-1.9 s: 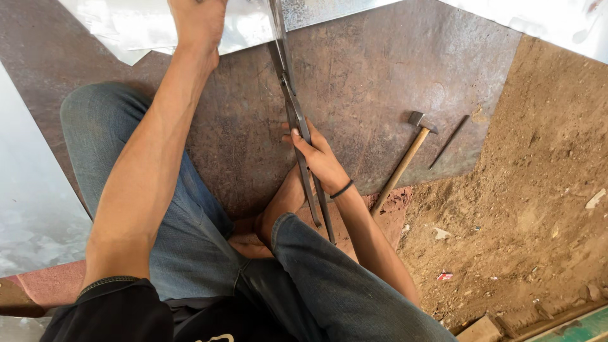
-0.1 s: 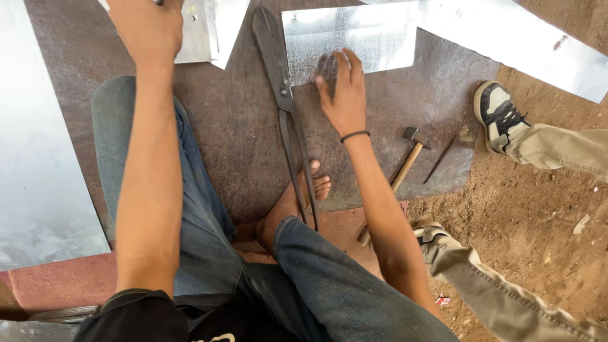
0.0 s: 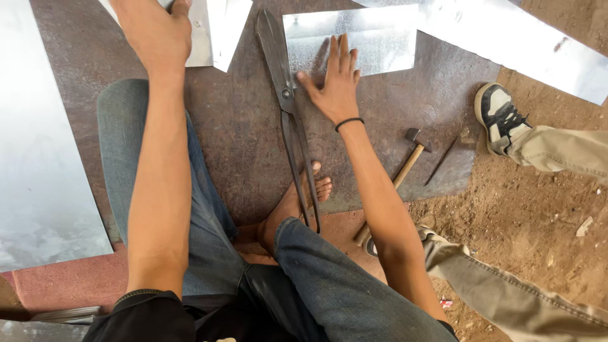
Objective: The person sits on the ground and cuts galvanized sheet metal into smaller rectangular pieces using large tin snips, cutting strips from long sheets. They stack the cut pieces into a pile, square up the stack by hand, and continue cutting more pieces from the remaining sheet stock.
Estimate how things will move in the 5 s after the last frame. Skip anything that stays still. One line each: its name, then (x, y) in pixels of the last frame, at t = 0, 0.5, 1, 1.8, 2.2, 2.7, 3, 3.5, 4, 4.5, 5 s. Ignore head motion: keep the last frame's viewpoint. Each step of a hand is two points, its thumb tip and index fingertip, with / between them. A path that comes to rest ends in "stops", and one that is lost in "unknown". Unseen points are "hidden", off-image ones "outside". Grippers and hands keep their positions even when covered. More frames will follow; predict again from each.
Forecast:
large tin snips: (289, 112) (289, 112) (289, 112) (289, 112) (290, 113) (306, 125) (301, 114) (302, 126) (301, 119) (303, 125) (288, 118)
square metal template with a dent: (192, 33) (217, 43) (233, 85) (250, 83) (219, 7) (246, 13) (244, 19) (247, 23) (249, 26) (257, 58) (179, 5)
short galvanized metal strip: (350, 44) (357, 47) (302, 67) (295, 70) outside (306, 2) (304, 8) (307, 9) (306, 14) (312, 45) (328, 44)
left hand: outside (208, 12)/outside (245, 72)/(206, 53) (258, 71)/(232, 56) outside outside outside (257, 3)/outside (258, 11)/outside (268, 44)/(218, 19) outside
right hand: (297, 71)/(334, 31) (300, 86)/(309, 44) (294, 94)/(308, 69) (300, 98)/(310, 78) (284, 148)/(307, 120) (298, 141)/(296, 124) (300, 140)/(292, 132) (295, 138)/(289, 149) (294, 134)/(290, 146) (294, 133)/(293, 149) (312, 106)/(335, 101)

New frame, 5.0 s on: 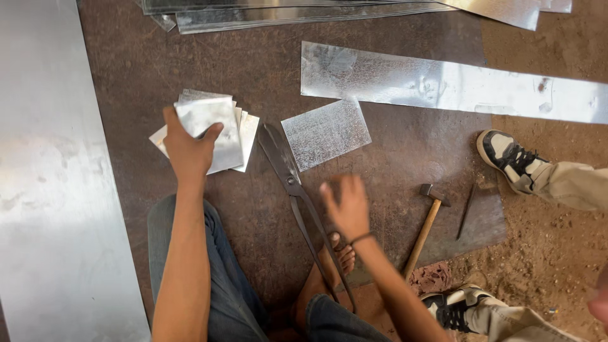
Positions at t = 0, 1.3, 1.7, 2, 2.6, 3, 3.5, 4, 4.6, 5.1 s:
large tin snips: (300, 199) (300, 199) (300, 199) (300, 199) (303, 201) (312, 200) (310, 200) (309, 199) (316, 200) (308, 200)
square metal template with a dent: (209, 135) (262, 157) (270, 156) (269, 159) (204, 104) (245, 123) (257, 138) (255, 141) (276, 161) (238, 132)
short galvanized metal strip: (326, 134) (308, 135) (306, 139) (308, 140) (233, 73) (280, 103) (294, 120) (291, 122) (317, 144) (312, 142)
left hand: (225, 126)/(187, 110) (263, 142)/(248, 133) (273, 145)/(255, 130) (281, 149)/(252, 133) (211, 94)/(159, 88) (254, 112)/(207, 100) (263, 128)/(223, 122) (265, 128)/(220, 121) (283, 151)/(245, 144) (246, 125)/(202, 108)
right hand: (323, 185)/(342, 176) (343, 140)/(341, 133) (334, 147)/(333, 141) (333, 149)/(333, 142) (298, 223)/(316, 191) (314, 216)/(315, 193) (310, 209)/(307, 207) (306, 208)/(311, 223) (312, 207)/(313, 219) (304, 210)/(316, 215)

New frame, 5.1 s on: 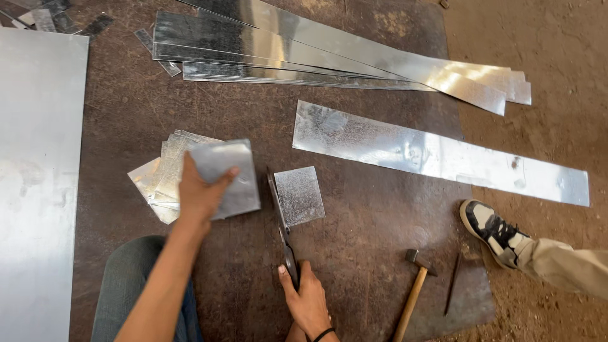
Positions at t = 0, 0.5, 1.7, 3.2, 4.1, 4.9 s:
square metal template with a dent: (226, 179) (193, 181) (262, 207) (194, 185) (253, 234) (250, 205)
long galvanized metal strip: (442, 158) (442, 158) (442, 158) (448, 156) (407, 191) (390, 159)
left hand: (235, 172)/(193, 152) (205, 171)/(179, 160) (272, 200)/(254, 182) (207, 175)/(181, 154) (262, 219)/(243, 205) (255, 187)/(227, 175)
right hand: (285, 267)/(296, 274) (291, 223)/(329, 201) (292, 222)/(286, 210) (293, 157)/(320, 130) (338, 231)/(331, 233) (283, 276)/(300, 242)

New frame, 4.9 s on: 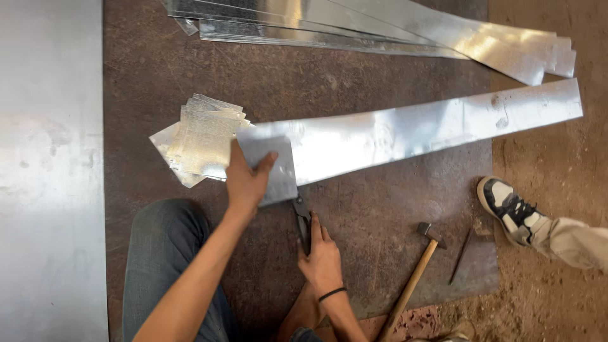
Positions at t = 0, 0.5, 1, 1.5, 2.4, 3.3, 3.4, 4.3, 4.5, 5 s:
large tin snips: (304, 220) (312, 227) (314, 215) (309, 210) (307, 218) (306, 220) (304, 224) (289, 216) stops
square metal template with a dent: (268, 171) (253, 138) (272, 159) (272, 157) (269, 156) (273, 165) (265, 155) (238, 157) (237, 170) (276, 197)
long galvanized metal strip: (418, 131) (408, 116) (414, 123) (416, 128) (389, 133) (403, 144) (403, 144) (415, 143) (401, 152) (397, 156)
left hand: (274, 153)/(245, 140) (261, 127)/(230, 106) (277, 147)/(248, 131) (280, 144)/(249, 123) (281, 145)/(245, 124) (282, 154)/(252, 130) (270, 145)/(231, 123) (236, 146)/(222, 135) (235, 155)/(225, 146) (281, 184)/(263, 175)
right hand: (298, 240)/(315, 209) (307, 250)/(303, 242) (304, 234)/(305, 217) (302, 229)/(299, 234) (303, 239)/(302, 255) (300, 230)/(307, 246) (297, 235)/(306, 246) (304, 177)/(315, 148) (290, 197)/(303, 174) (293, 261)/(324, 236)

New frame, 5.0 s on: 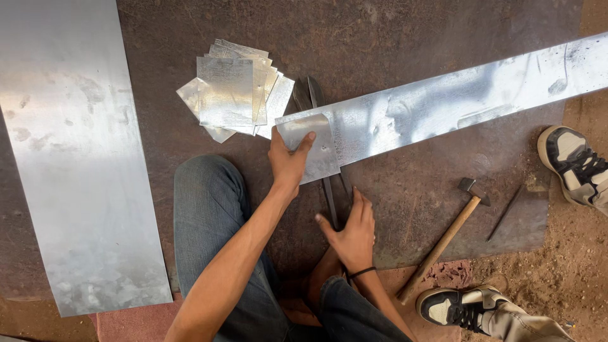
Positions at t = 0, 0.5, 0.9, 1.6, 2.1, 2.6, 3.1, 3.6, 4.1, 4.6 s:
large tin snips: (333, 185) (354, 170) (344, 172) (350, 157) (345, 166) (342, 166) (343, 163) (347, 166) (329, 157) (332, 150)
square metal template with a dent: (308, 148) (292, 67) (288, 65) (305, 98) (304, 103) (306, 114) (310, 118) (309, 117) (215, 101) (245, 205)
long galvanized metal strip: (451, 101) (451, 57) (441, 51) (456, 68) (452, 76) (460, 76) (476, 77) (480, 76) (449, 80) (449, 80)
left hand: (313, 135)/(294, 125) (298, 56)/(268, 28) (295, 53)/(267, 27) (307, 85)/(265, 69) (306, 90)/(267, 70) (311, 99)/(270, 81) (315, 105)/(279, 93) (316, 105)/(291, 90) (246, 90)/(191, 49) (248, 137)/(230, 133)
right hand: (326, 213)/(358, 188) (351, 224)/(350, 202) (348, 239)/(351, 213) (345, 224)/(346, 196) (339, 208)/(340, 219) (343, 197)/(339, 201) (343, 191)/(340, 205) (346, 186)/(343, 199) (335, 200)/(357, 184) (327, 183)/(316, 154)

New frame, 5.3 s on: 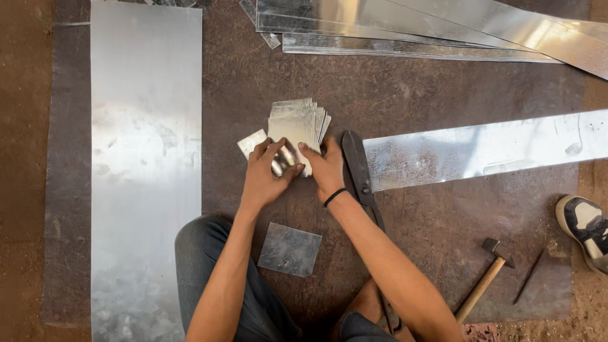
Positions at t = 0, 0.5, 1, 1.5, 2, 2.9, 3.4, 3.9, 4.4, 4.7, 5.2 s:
stack of cut metal rectangles: (295, 135) (299, 176) (325, 203) (323, 201) (327, 200) (328, 200) (332, 199) stops
left hand: (299, 167)/(281, 139) (327, 174)/(303, 135) (354, 191)/(339, 172) (347, 201)/(338, 174) (348, 204)/(341, 177) (350, 204)/(343, 176) (350, 206)/(346, 172) (350, 206)/(346, 172) stops
right hand: (301, 143)/(313, 141) (310, 204)/(328, 178) (319, 230)/(339, 196) (321, 247)/(333, 187) (333, 226)/(342, 182) (335, 225)/(344, 181) (328, 231)/(340, 193) (332, 231)/(341, 192) (328, 235)/(356, 178) stops

